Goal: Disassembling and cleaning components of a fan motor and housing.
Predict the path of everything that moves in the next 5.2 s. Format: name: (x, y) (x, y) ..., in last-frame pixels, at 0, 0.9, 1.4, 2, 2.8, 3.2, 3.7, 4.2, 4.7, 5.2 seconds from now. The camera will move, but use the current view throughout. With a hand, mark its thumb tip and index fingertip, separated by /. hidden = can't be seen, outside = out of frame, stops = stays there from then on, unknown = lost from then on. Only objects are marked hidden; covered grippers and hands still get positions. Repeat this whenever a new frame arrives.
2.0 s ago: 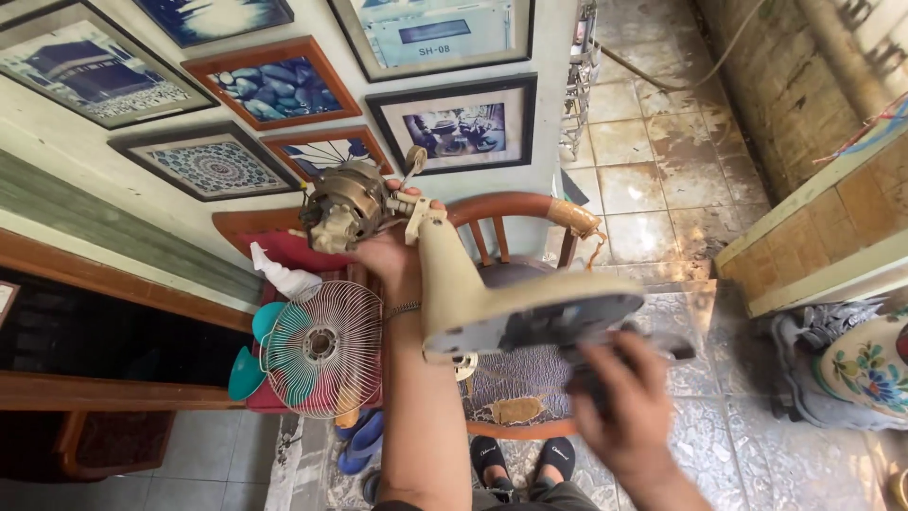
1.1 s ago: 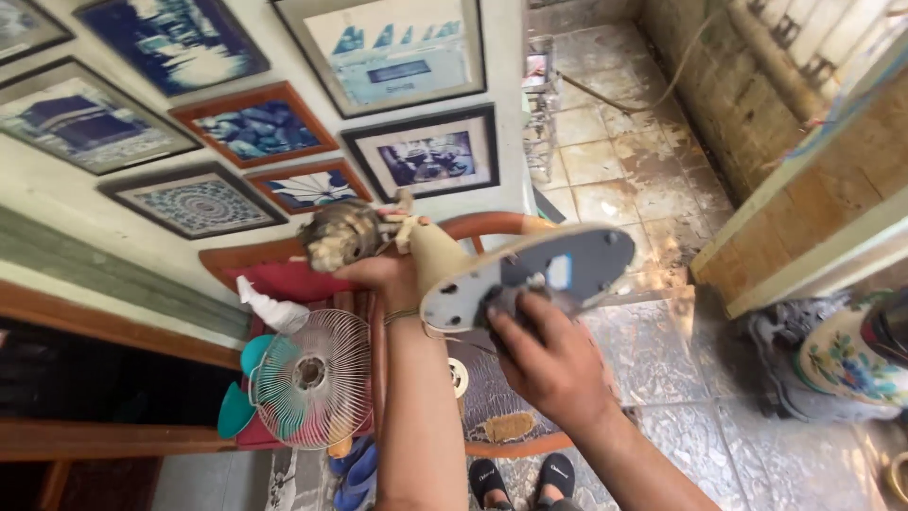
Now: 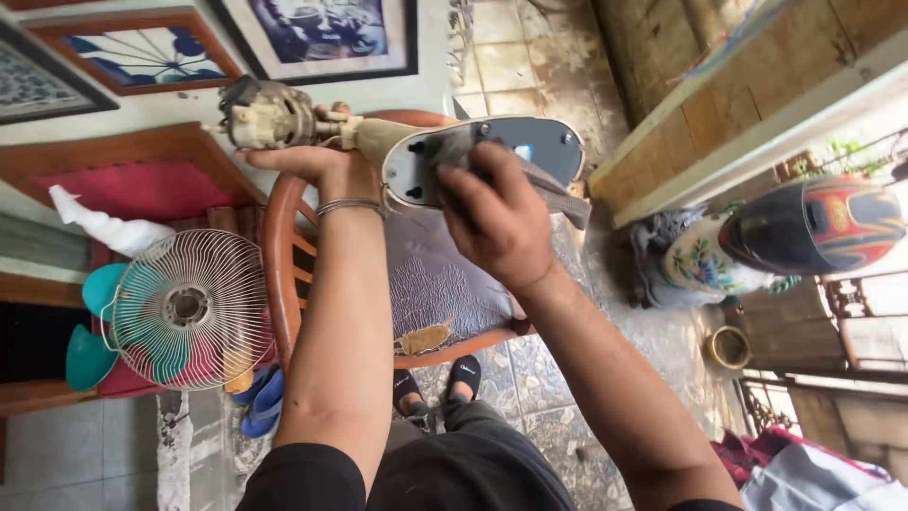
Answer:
cream fan stand with exposed motor: (383, 145) (377, 226) (323, 234) (314, 247) (309, 238) (312, 238) (316, 242) (316, 240) (338, 239) (336, 233)
dark gray cloth: (490, 159) (376, 199) (382, 214) (341, 174) (375, 161) (370, 190) (361, 171) (380, 184) (407, 182) (431, 292)
left hand: (240, 158)/(299, 104) (275, 173)/(324, 143) (257, 192)/(299, 167) (288, 186)/(337, 173) (301, 200)/(365, 190) (309, 201)/(371, 206) (307, 200)/(368, 202) (317, 197)/(374, 204) (316, 195)/(371, 193) (358, 216)/(340, 225)
right hand: (475, 179)/(482, 153) (382, 217)/(363, 202) (376, 235)/(359, 222) (345, 200)/(333, 179) (377, 159)/(371, 139) (380, 212)/(362, 183) (371, 211)/(343, 180) (384, 217)/(364, 191) (407, 193)/(401, 173) (400, 302)/(404, 282)

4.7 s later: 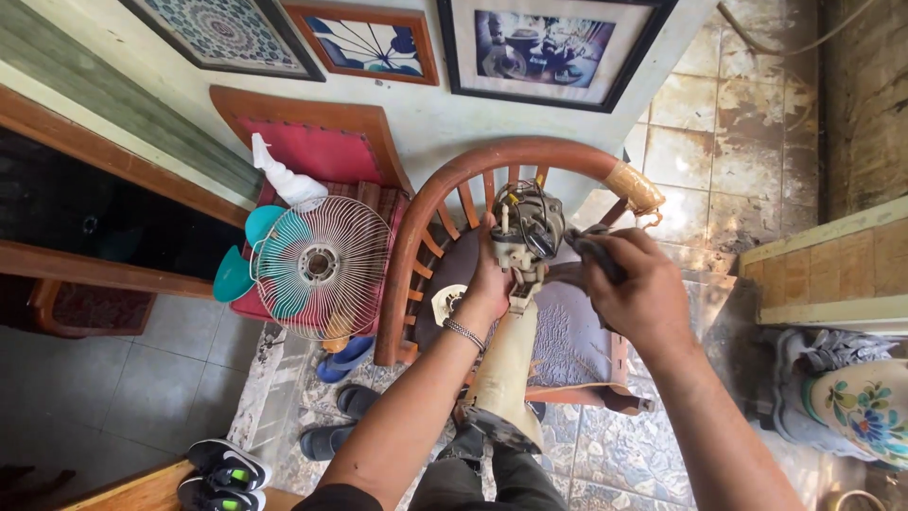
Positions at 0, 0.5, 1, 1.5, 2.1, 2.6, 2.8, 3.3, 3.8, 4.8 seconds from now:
cream fan stand with exposed motor: (519, 315) (517, 326) (514, 311) (515, 305) (494, 305) (497, 313) stops
dark gray cloth: (592, 253) (557, 362) (546, 353) (548, 342) (510, 300) (475, 285) (482, 288) (488, 292) (477, 356) (665, 322)
round cream plastic motor cover: (450, 304) (450, 304) (450, 304) (450, 304) (450, 304) (450, 304) (450, 304) (450, 304) (452, 309) (624, 301)
left hand: (482, 221)/(533, 232) (510, 249)/(485, 246) (526, 259)/(494, 267) (524, 269)/(487, 268) (491, 295)/(469, 291) (462, 274)/(456, 268) (462, 270)/(459, 265) (459, 272)/(459, 267) (431, 313)/(426, 314) (589, 283)/(585, 281)
right hand: (587, 265)/(588, 241) (518, 346)/(524, 322) (514, 326)/(516, 317) (525, 314)/(532, 304) (495, 279)/(500, 261) (466, 268)/(471, 259) (470, 284)/(474, 273) (476, 289)/(479, 283) (473, 326)/(476, 314) (695, 336)/(716, 317)

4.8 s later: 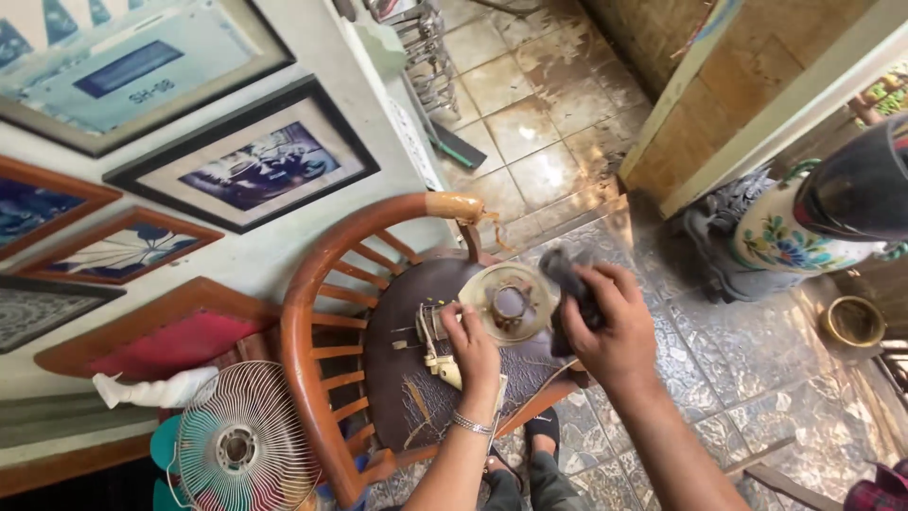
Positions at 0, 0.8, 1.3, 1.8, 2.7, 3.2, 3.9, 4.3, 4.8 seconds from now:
dark gray cloth: (566, 291) (532, 311) (561, 276) (482, 352) (442, 368) stops
round cream plastic motor cover: (508, 302) (533, 287) (532, 287) (416, 409) (421, 425) (421, 478) (415, 480) (414, 483) (425, 387)
white wire fan grille: (237, 447) (237, 447) (237, 447) (237, 447) (237, 447) (262, 430) (223, 458) (360, 325) (506, 324)
left hand: (465, 309)/(465, 307) (492, 286)/(547, 277) (488, 276)/(539, 267) (381, 413)/(407, 401) (386, 448)/(400, 447) (380, 509)/(390, 479) (369, 506)/(386, 476) (365, 501)/(390, 469) (375, 396)/(415, 371)
right hand: (548, 315)/(552, 286) (544, 327)/(553, 301) (542, 314)/(547, 285) (422, 364)/(428, 350) (340, 407)/(332, 394) (252, 391)/(276, 373) (230, 366)/(240, 378) (427, 254)/(422, 264) (580, 290)/(583, 319)

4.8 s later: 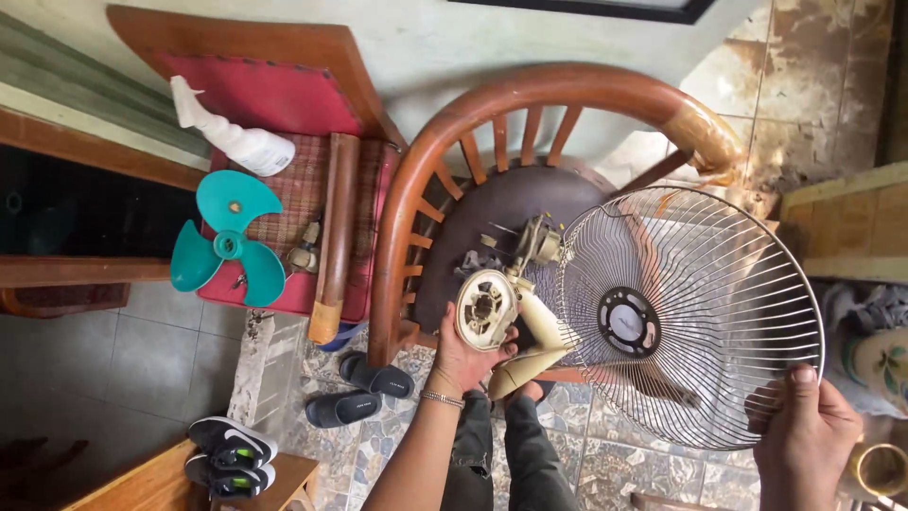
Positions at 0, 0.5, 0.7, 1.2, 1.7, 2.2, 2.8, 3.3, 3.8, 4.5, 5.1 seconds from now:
cream fan stand with exposed motor: (528, 301) (528, 301) (528, 301) (528, 301) (528, 301) (528, 301) (528, 301) (537, 294) (538, 292) (613, 320) (657, 400)
round cream plastic motor cover: (485, 308) (500, 313) (479, 307) (466, 308) (462, 292) stops
white wire fan grille: (645, 321) (629, 317) (625, 314) (596, 323) (599, 323) (581, 338) (479, 368) (441, 371) (423, 374) (501, 333) (622, 301)
left hand: (448, 303)/(503, 300) (511, 317)/(498, 288) (493, 307)/(459, 290) (486, 301)/(438, 297) (475, 286)/(429, 281) (480, 327)/(489, 318) (439, 371)/(450, 371) (431, 377)/(442, 374) (421, 373)/(432, 374) (441, 309)/(454, 308) (467, 271)/(473, 270)
right hand: (803, 369)/(770, 394) (757, 363)/(739, 384) (728, 369)/(726, 377) (616, 415)/(655, 430) (619, 426)/(631, 418) (619, 452)/(611, 442) (585, 310)/(603, 289) (504, 249)/(543, 258) (507, 242)/(545, 256) (568, 267)/(602, 257) (666, 342)/(680, 307)

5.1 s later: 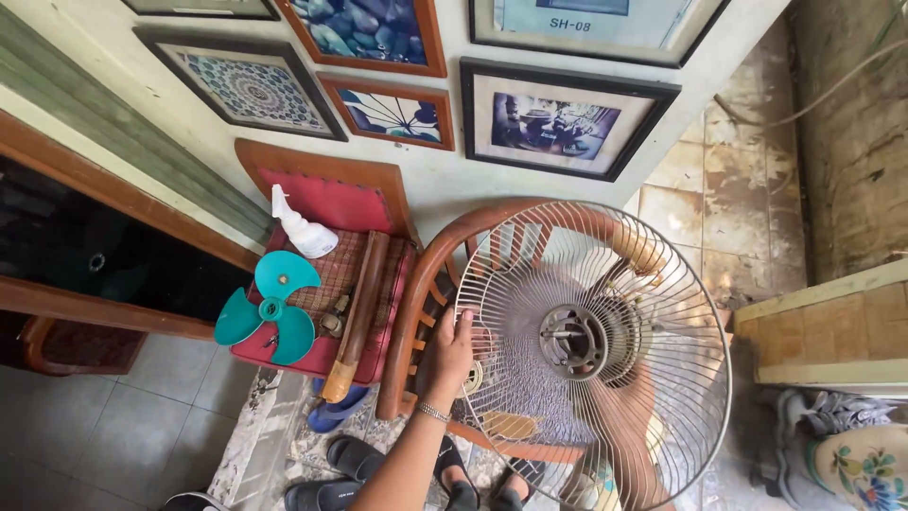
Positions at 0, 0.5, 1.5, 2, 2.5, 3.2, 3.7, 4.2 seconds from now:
cream fan stand with exposed motor: (603, 412) (610, 414) (587, 406) (590, 406) (589, 417) (583, 425) (581, 432) (573, 434)
white wire fan grille: (577, 343) (598, 326) (617, 339) (617, 330) (618, 338) (599, 364) (590, 361) (586, 364)
left hand: (468, 310)/(471, 314) (469, 297)/(475, 294) (471, 302)/(475, 282) (472, 305)/(481, 287) (483, 316)/(461, 279) (492, 271)/(499, 241) (528, 241)/(546, 211) (559, 237)/(589, 212)
right hand: (601, 360)/(611, 340) (592, 369)/(609, 347) (618, 354)/(604, 343) (626, 354)/(601, 348) (602, 373)/(597, 353) (611, 352)/(601, 335) (608, 375)/(616, 330) (603, 364)/(596, 328)

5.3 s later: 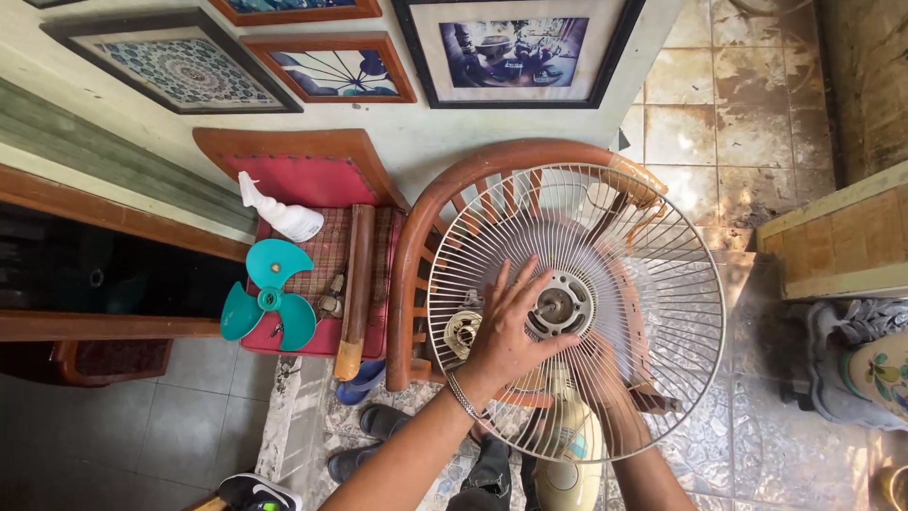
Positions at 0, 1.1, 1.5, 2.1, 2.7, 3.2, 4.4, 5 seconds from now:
cream fan stand with exposed motor: (562, 383) (584, 363) (577, 353) (591, 348) (596, 341) (579, 359) (580, 377) (617, 389)
white wire fan grille: (559, 308) (505, 310) (510, 297) (514, 296) (515, 300) (522, 309) (516, 305) (514, 287)
left hand: (576, 341)/(551, 274) (517, 296)/(515, 267) (507, 282)/(511, 261) (516, 286)/(529, 273) (515, 311)/(532, 307) (500, 346)/(517, 348) (495, 314)/(509, 304) (463, 287)/(472, 283)
right hand: (577, 327)/(563, 306) (528, 338)/(558, 325) (525, 334)/(560, 323) (544, 324)/(574, 313) (548, 321)/(579, 306) (551, 324)/(569, 305) (572, 331)/(589, 327) (643, 345)/(659, 332)

